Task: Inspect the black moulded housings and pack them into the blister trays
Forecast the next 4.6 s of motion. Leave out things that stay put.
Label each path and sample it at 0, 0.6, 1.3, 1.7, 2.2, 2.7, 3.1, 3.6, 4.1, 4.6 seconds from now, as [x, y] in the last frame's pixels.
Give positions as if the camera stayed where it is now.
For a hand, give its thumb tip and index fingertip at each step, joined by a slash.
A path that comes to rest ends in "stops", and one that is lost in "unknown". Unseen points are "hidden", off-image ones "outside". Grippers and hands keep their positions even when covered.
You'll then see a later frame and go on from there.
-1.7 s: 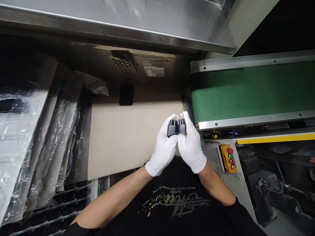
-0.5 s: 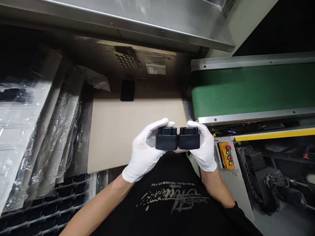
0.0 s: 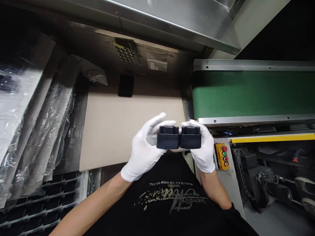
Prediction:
black moulded housing: [168, 138] [173, 132] [172, 131] [171, 133] [171, 133] [161, 129] [157, 136] [156, 146] [158, 144] [160, 146]
black moulded housing: [190, 138] [192, 131] [182, 130] [181, 131] [179, 131] [178, 134] [177, 136] [177, 139] [177, 143] [181, 144]
left hand: [179, 143]/[166, 116] [182, 137]/[168, 110] [176, 129]/[168, 120] [177, 132]/[168, 128] [174, 132]/[167, 128] [161, 124]/[167, 122] [165, 138]/[162, 131] [167, 152]/[166, 140] [170, 150]/[167, 140] [173, 152]/[170, 140]
right hand: [180, 143]/[188, 122] [188, 132]/[193, 117] [181, 131]/[179, 113] [180, 132]/[178, 116] [178, 133]/[177, 116] unknown

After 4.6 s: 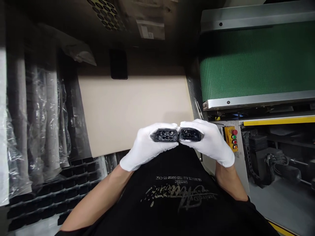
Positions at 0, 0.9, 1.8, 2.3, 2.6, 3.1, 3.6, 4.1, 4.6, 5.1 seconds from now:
black moulded housing: [165, 136] [150, 139] [158, 142] [150, 132] [155, 126] [158, 131] [159, 130] [165, 134] [176, 135] [188, 143]
black moulded housing: [190, 135] [184, 124] stops
slim metal hand tool: [198, 108] [198, 108] [198, 108] [198, 108] [198, 108] [199, 105] [187, 132] [175, 135] [181, 134] hidden
left hand: [180, 142]/[176, 128] [160, 137]/[158, 125] [165, 138]/[170, 131] [160, 125]/[162, 116] [168, 127]/[166, 117] [171, 139]/[170, 121] [169, 139]/[168, 123] [171, 135]/[169, 125] [178, 135]/[177, 134] [185, 142]/[187, 140]
right hand: [180, 138]/[177, 130] [183, 124]/[184, 123] [169, 146]/[159, 150] [184, 139]/[187, 146] [196, 130]/[194, 130] [200, 111]/[202, 109] [189, 133]/[185, 136] [177, 137]/[193, 147] [178, 135]/[187, 147] [192, 141]/[196, 153]

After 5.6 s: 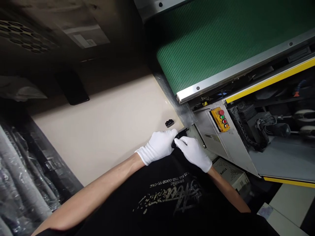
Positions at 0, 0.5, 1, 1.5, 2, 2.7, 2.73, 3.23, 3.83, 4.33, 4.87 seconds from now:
black moulded housing: [175, 141] [175, 142] [171, 131] [163, 135] [169, 138] [173, 141] [173, 140] [179, 142] [173, 129] [175, 133] [174, 134]
slim metal hand tool: hidden hidden [192, 142] [193, 141] [172, 138] hidden hidden hidden [202, 137] [181, 135] hidden
left hand: [172, 143]/[173, 140] [173, 145]/[173, 141] [174, 137]/[172, 132] [177, 145]/[173, 132] [176, 143]/[174, 135] [173, 142]/[174, 139] [172, 141]/[173, 139] [177, 142]/[177, 139] [188, 139]/[180, 127] [184, 140]/[179, 130] [179, 141]/[176, 135]
right hand: [175, 139]/[183, 150] [175, 140]/[184, 150] [185, 138]/[188, 154] [193, 132]/[189, 147] [173, 139]/[184, 150] [176, 140]/[180, 148] [175, 140]/[179, 147] [180, 139]/[184, 151] [200, 127]/[193, 138] [185, 134]/[190, 144] [186, 137]/[193, 144]

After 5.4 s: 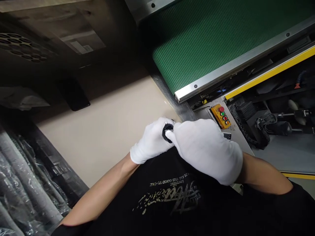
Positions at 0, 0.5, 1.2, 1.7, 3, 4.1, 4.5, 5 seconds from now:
black moulded housing: [168, 132] [170, 136] [171, 135] [153, 129] [159, 135] [171, 146] [170, 144] [176, 141]
slim metal hand tool: hidden hidden hidden [186, 125] [160, 133] hidden hidden hidden
left hand: [173, 137]/[172, 129] [172, 137]/[172, 134] [172, 139]/[172, 134] [170, 137]/[160, 127] [164, 136]/[160, 135] [167, 146]/[168, 145] [167, 142]/[166, 144] [172, 141]/[171, 140]
right hand: [179, 136]/[183, 142] [173, 136]/[180, 142] [172, 136]/[177, 141] [181, 113]/[178, 132] [164, 134]/[170, 142] [172, 148]/[173, 150] [169, 149]/[168, 148] [175, 141]/[183, 148]

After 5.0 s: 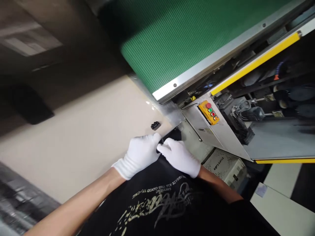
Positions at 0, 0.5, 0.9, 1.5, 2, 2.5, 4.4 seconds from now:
black moulded housing: [160, 145] [156, 144] [156, 146] [158, 145] [114, 149] [110, 155] hidden
slim metal hand tool: hidden hidden hidden hidden [173, 136] [167, 140] [174, 119]
left hand: [155, 146]/[155, 145] [157, 148]/[153, 145] [154, 148]/[152, 146] [159, 147]/[155, 146] [134, 161]/[122, 147] [133, 165]/[118, 153] unknown
right hand: [156, 147]/[166, 153] [157, 145]/[162, 154] [154, 148]/[161, 158] [157, 146]/[162, 156] [168, 131]/[164, 148] [152, 141]/[151, 140] [194, 137]/[192, 134]

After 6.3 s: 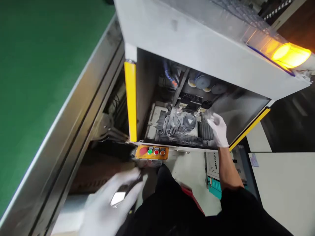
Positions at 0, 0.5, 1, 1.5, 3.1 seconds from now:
black moulded housing: [193, 106] [185, 98] [185, 98] [187, 98] outside
black moulded housing: [207, 105] [208, 102] [208, 102] [209, 102] outside
left hand: [149, 159]/[149, 150] [195, 104]/[191, 102] [195, 104]/[191, 102] [194, 103]/[192, 101] outside
right hand: [206, 120]/[209, 116] [199, 105]/[200, 105] [200, 107]/[199, 102] [199, 105]/[200, 104] outside

